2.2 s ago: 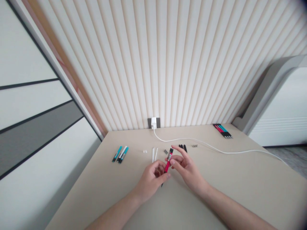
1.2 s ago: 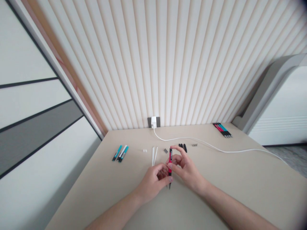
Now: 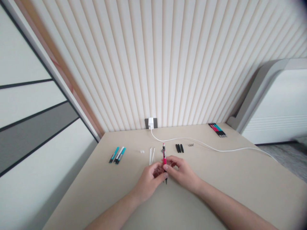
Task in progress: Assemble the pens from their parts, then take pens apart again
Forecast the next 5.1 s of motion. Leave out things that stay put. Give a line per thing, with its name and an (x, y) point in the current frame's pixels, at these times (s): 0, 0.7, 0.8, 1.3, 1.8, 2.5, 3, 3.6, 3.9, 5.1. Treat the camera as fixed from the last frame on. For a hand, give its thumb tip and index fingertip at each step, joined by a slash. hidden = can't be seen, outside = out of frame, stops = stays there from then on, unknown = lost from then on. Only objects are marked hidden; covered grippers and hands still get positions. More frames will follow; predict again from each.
red and black pen: (165, 162) (203, 132) (207, 132) (208, 131) (210, 130) stops
teal pen barrel: (121, 155) (121, 155) (121, 155) (121, 155) (121, 155) (121, 155) (122, 154) (124, 152) (124, 151) (147, 157)
left hand: (168, 174)/(167, 172) (161, 174)/(167, 172) (162, 176)/(167, 175) (160, 175)/(165, 177) (160, 176)/(164, 176) (161, 176)/(165, 176) (158, 170)/(162, 171) (128, 152)/(130, 150) (125, 154)/(124, 152) (147, 159)/(150, 155)
right hand: (164, 167)/(161, 162) (204, 134)/(204, 137) (208, 134)/(209, 137) (212, 135)/(212, 136) (216, 137)/(215, 138) (218, 135)/(217, 136) (203, 134)/(201, 128) (170, 158)/(166, 157) (172, 157)/(168, 157) (159, 171)/(151, 168)

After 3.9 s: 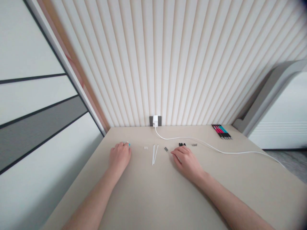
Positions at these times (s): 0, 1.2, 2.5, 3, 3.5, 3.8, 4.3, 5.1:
teal pen barrel: (129, 146) (151, 152) (164, 164) (165, 160) (164, 164) (166, 160) (163, 159) (163, 160)
white ink refill: (156, 154) (158, 152) (161, 172) (161, 168) stops
left hand: (129, 148)/(129, 147) (150, 154)/(154, 151) (162, 167)/(165, 163) (144, 150)/(146, 145) (143, 148)/(145, 149) (149, 151)/(151, 151) (154, 158)/(161, 153) (156, 159)/(159, 150)
right hand: (175, 155)/(171, 155) (161, 167)/(154, 164) (164, 168)/(161, 164) (166, 165)/(164, 165) (166, 167)/(163, 163) (166, 166)/(166, 164) stops

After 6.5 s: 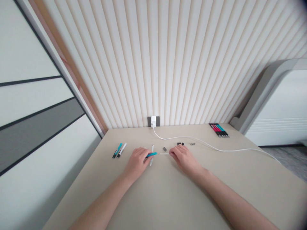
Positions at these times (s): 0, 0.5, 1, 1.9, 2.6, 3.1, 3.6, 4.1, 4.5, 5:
teal pen barrel: (151, 155) (157, 161) (158, 165) (157, 154) (156, 154) (150, 145) (153, 148) (149, 144) (154, 148) (154, 150)
white ink refill: (167, 154) (166, 160) (165, 165) (169, 153) (168, 153) (162, 140) (165, 144) (161, 139) (166, 143) (166, 148)
small metal pen spring: hidden hidden hidden hidden hidden hidden hidden hidden (167, 157) (173, 149)
bunch of small metal springs: (164, 149) (164, 149) (164, 149) (164, 149) (164, 149) (164, 149) (165, 149) (167, 148) (171, 141) (171, 141)
left hand: (152, 157)/(152, 156) (158, 164)/(158, 162) (159, 167)/(159, 164) (151, 156)/(153, 156) (150, 155)/(153, 154) (146, 149)/(147, 149) (149, 152)/(151, 151) (145, 149)/(146, 148) (149, 152)/(151, 151) (149, 153)/(151, 152)
right hand: (171, 155)/(170, 156) (168, 160)/(167, 161) (165, 166)/(163, 166) (170, 158)/(166, 151) (173, 154)/(169, 154) (178, 148)/(175, 141) (170, 156)/(166, 152) (170, 157)/(166, 155) (168, 158)/(167, 160) (176, 149)/(172, 147)

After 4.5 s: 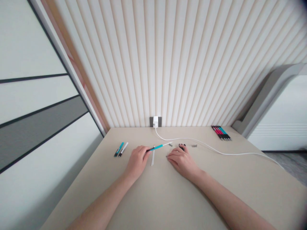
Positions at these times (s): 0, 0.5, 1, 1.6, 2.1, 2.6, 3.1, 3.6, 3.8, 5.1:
teal pen barrel: (155, 148) (155, 150) (156, 150) (156, 151) (158, 153) (156, 150) (156, 149) (156, 149) (156, 150) (161, 153)
white ink refill: (167, 144) (167, 148) (168, 149) (169, 150) (168, 153) (168, 149) (167, 147) (168, 146) (168, 147) hidden
black pen grip section: (181, 148) hidden hidden hidden hidden (181, 147) (179, 147) (180, 140) (181, 140) (175, 150)
small metal pen spring: (168, 157) (174, 149) (175, 148) (174, 149) (172, 152) (172, 148) (171, 147) (172, 146) (172, 147) hidden
left hand: (151, 152)/(152, 151) (150, 152)/(152, 151) (150, 152)/(152, 151) (151, 152)/(153, 151) (151, 155)/(155, 153) (150, 153)/(154, 151) (150, 152)/(153, 151) (151, 153)/(154, 151) (152, 154)/(154, 152) (154, 158)/(157, 154)
right hand: (169, 159)/(167, 161) (177, 150)/(174, 148) (179, 148)/(175, 144) (178, 149)/(173, 146) (175, 153)/(169, 149) (182, 148)/(180, 145) (179, 149)/(178, 149) (180, 143)/(177, 142) (181, 143)/(179, 141) (174, 150)/(172, 149)

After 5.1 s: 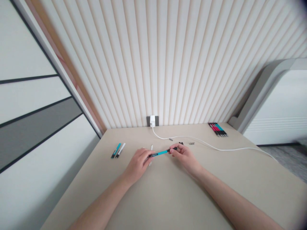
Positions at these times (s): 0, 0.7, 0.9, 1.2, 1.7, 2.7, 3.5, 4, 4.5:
teal pen barrel: (159, 153) (158, 163) (160, 165) (158, 159) (158, 159) (158, 159) (158, 156) stops
black pen grip section: (173, 149) (173, 160) (175, 160) (173, 158) (173, 158) (170, 159) (170, 156) stops
left hand: (153, 158)/(155, 154) (153, 166)/(156, 165) (156, 168)/(159, 165) (154, 162)/(157, 160) (154, 162)/(156, 160) (154, 161)/(155, 159) stops
right hand: (172, 149)/(170, 148) (170, 164)/(166, 162) (173, 165)/(168, 162) (170, 161)/(168, 158) (169, 162)/(169, 159) (170, 154)/(173, 168) (172, 151)/(176, 165) (172, 152)/(176, 165) (172, 156)/(172, 161)

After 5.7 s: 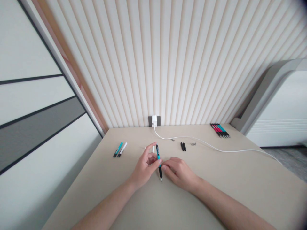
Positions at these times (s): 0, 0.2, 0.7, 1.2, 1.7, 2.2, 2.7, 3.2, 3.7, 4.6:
teal pen barrel: (158, 154) (158, 156) (158, 158) (164, 162) (168, 155) (167, 155) (170, 155) (169, 155) (168, 152) (200, 125)
black pen grip section: (161, 172) (159, 175) (159, 176) (156, 181) (161, 173) (162, 175) (171, 173) (168, 172) (167, 168) (204, 135)
left hand: (161, 160)/(157, 144) (162, 160)/(158, 146) (162, 161)/(159, 147) (167, 170)/(160, 147) (166, 168)/(164, 151) (168, 170)/(166, 155) (170, 173)/(169, 157) (171, 176)/(170, 160) (169, 171)/(169, 161) (161, 167)/(164, 167)
right hand: (164, 168)/(164, 173) (164, 166)/(163, 171) (166, 166)/(162, 168) (164, 163)/(166, 167) (172, 153)/(170, 142) (167, 161)/(169, 142) (169, 158)/(168, 142) (169, 158)/(168, 142) (167, 159)/(166, 144) (201, 131)/(200, 130)

